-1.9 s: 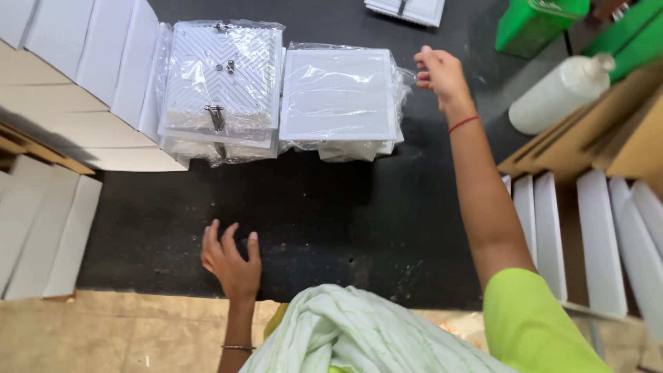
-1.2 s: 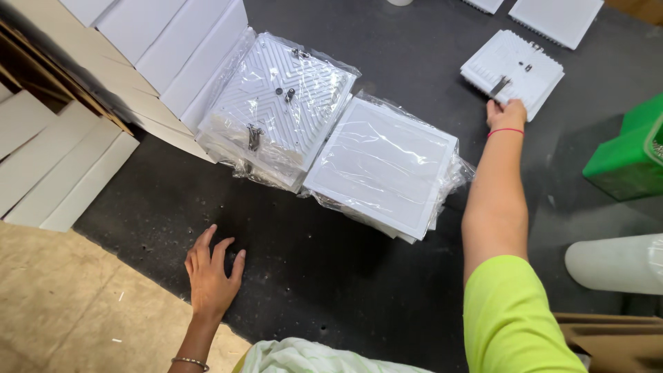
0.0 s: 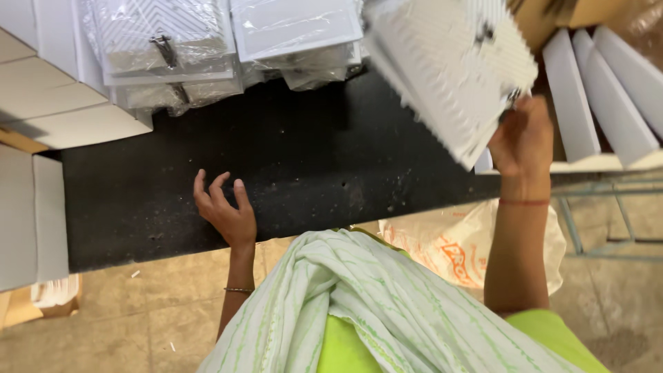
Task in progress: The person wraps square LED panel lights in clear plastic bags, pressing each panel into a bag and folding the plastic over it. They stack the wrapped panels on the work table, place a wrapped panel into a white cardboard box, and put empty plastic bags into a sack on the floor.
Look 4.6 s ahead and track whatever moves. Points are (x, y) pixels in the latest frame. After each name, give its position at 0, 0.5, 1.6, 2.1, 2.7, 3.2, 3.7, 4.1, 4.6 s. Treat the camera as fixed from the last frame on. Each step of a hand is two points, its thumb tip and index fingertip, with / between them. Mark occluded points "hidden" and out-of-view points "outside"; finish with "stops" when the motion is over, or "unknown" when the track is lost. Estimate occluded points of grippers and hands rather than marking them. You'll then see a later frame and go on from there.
square white LED panel light: (456, 62) (420, 119) (428, 116) stops
square white LED panel light: (440, 83) (395, 132) (408, 129) stops
clear plastic bag: hidden hidden hidden hidden (146, 198) (230, 190) (239, 178) (236, 170) (273, 193)
left hand: (240, 182)/(227, 176) (254, 189)/(246, 179) unknown
right hand: (518, 103)/(503, 87) (449, 153)/(446, 151) (473, 247)/(461, 244) (458, 233)/(448, 231) (358, 232)/(350, 232) (307, 230)/(314, 192) (310, 188)/(313, 176) (317, 203)/(327, 184) (237, 211)/(225, 176)

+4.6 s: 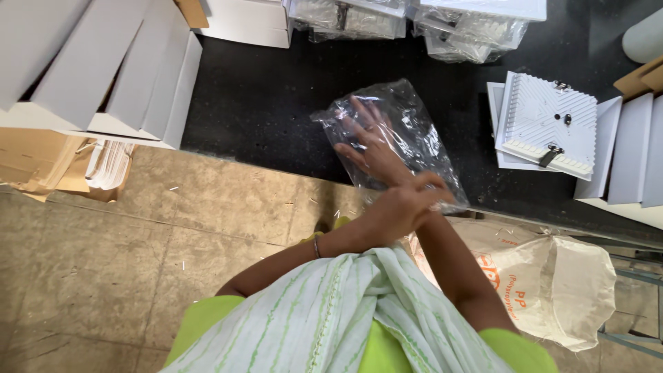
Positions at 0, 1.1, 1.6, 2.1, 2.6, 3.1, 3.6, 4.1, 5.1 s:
square white LED panel light: (549, 124) (549, 124) (549, 124) (549, 124) (549, 124) (554, 130) (580, 126) (462, 165) (447, 154)
clear plastic bag: (392, 143) (393, 141) (348, 116) (342, 121) (349, 118) (346, 116) (345, 116) (371, 113) (346, 120)
left hand: (429, 211)/(447, 194) (315, 128)/(313, 131) (266, 118)/(262, 124) (346, 106)/(326, 75) (401, 162)/(378, 113) (396, 168)/(388, 128) (391, 145)/(394, 125) (407, 128)/(415, 120) (400, 149)/(422, 109)
right hand: (338, 150)/(341, 115) (349, 117)/(363, 73) (369, 144)/(386, 91) (388, 179)/(406, 131) (494, 175)/(507, 154) (537, 182)/(548, 156) (633, 151)/(637, 123) (534, 158)/(515, 157) (503, 169)/(495, 160)

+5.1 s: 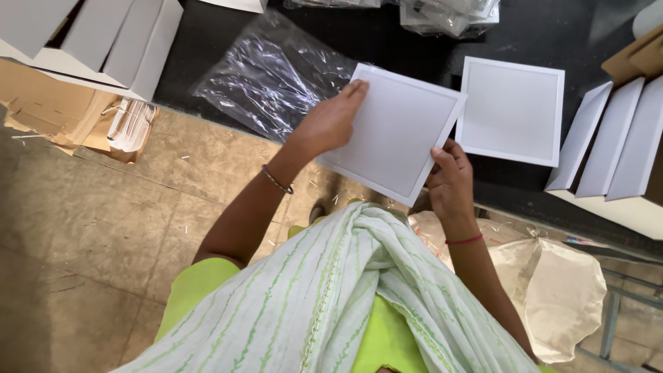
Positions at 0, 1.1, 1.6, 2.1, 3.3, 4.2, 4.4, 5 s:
square white LED panel light: (392, 133) (370, 97) (360, 86) (381, 106) (410, 131) (416, 123) (409, 123) (414, 119)
clear plastic bag: (280, 85) (385, 105) (386, 96) (401, 75) (422, 117) (431, 113) (415, 116) (416, 113)
left hand: (339, 121)/(363, 80) (415, 88)/(436, 42) (397, 83)/(414, 44) (348, 59)/(350, 43) (404, 84)/(417, 66) (450, 120)/(435, 78) (467, 104)/(461, 76) (393, 96)/(417, 86)
right hand: (439, 150)/(435, 141) (406, 125)/(409, 117) (425, 108)/(422, 94) (452, 62)/(421, 72) (417, 86)/(407, 88) (416, 75)/(408, 81) stops

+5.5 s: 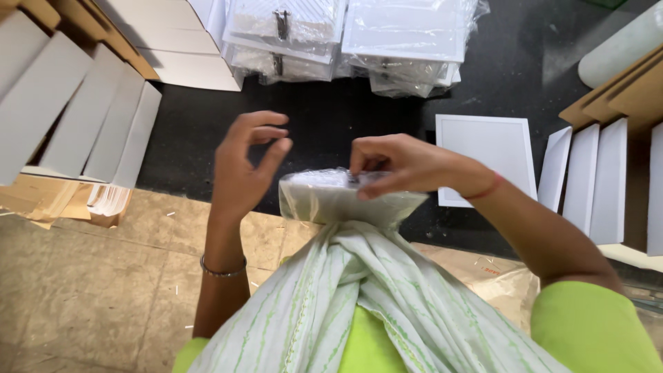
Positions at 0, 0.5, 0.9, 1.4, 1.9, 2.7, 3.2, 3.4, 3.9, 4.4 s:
square white LED panel light: (350, 199) (401, 12) (400, 11) (392, 13) stops
clear plastic bag: (350, 197) (399, 15) (400, 15) (391, 17) stops
white sack with orange print: (508, 295) (508, 295) (508, 295) (508, 295) (508, 295) (528, 320) (501, 356) (490, 353) outside outside
left hand: (285, 142)/(278, 124) (279, 166)/(271, 156) (286, 166)/(279, 160) (281, 165)/(269, 156) (272, 168)/(259, 159) (431, 284)/(443, 267) (498, 332)/(510, 333) (484, 317)/(506, 322) outside outside
right hand: (361, 196)/(359, 176) (419, 49)/(415, 40) (399, 61)/(406, 49) (520, 9)/(518, 13) (526, 168)/(535, 163) (499, 335)/(532, 334) outside/(463, 365) outside (496, 347)/(506, 339) (464, 324)/(490, 318)

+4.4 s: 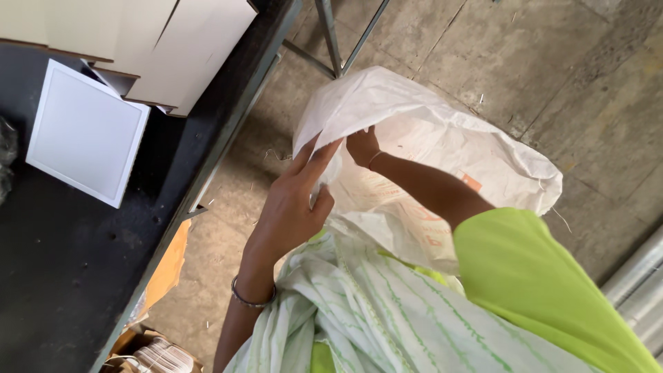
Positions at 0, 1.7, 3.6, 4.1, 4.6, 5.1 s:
clear plastic bag: hidden (345, 67) outside (47, 288) (47, 294) (35, 273)
bunch of clear plastic bags: hidden (348, 59) (65, 299) hidden hidden hidden
white sack with orange print: (425, 171) (324, 119) stops
left hand: (319, 188)/(334, 132) (336, 139)/(295, 107) outside/(1, 256) (29, 314)/(33, 295) (15, 326)/(25, 303) (76, 351)/(76, 334)
right hand: (334, 162)/(345, 131) (362, 110)/(360, 100) (11, 277)/outside unknown

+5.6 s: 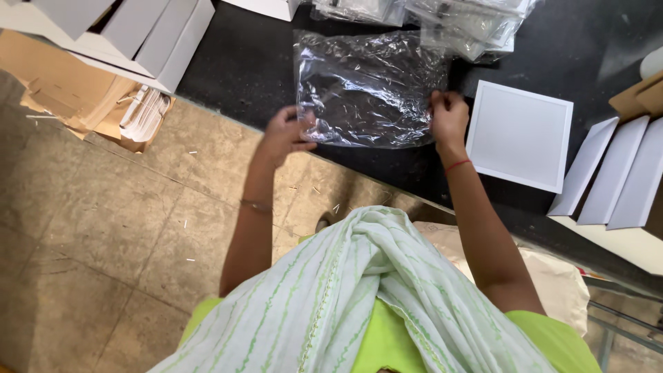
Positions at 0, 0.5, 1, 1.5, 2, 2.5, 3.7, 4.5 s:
square white LED panel light: (519, 136) (519, 136) (519, 136) (496, 136) (453, 144) (464, 135) (440, 155) (394, 134)
clear plastic bag: (368, 89) (344, 99) (324, 90) (305, 83) (310, 80) (313, 90) (342, 113) (407, 134)
left hand: (306, 115)/(304, 109) (271, 103)/(255, 106) (362, 149)/(365, 115) (347, 130)/(346, 121) (349, 120)/(344, 119) (339, 126)/(361, 99) (373, 176)/(395, 122) (457, 197)/(494, 156)
right hand: (433, 91)/(430, 101) (410, 115)/(411, 123) (389, 132)/(389, 136) (506, 186)/(506, 153) (419, 196)/(426, 168) (461, 178)/(459, 152) (501, 141)/(477, 141) (467, 151)/(448, 137)

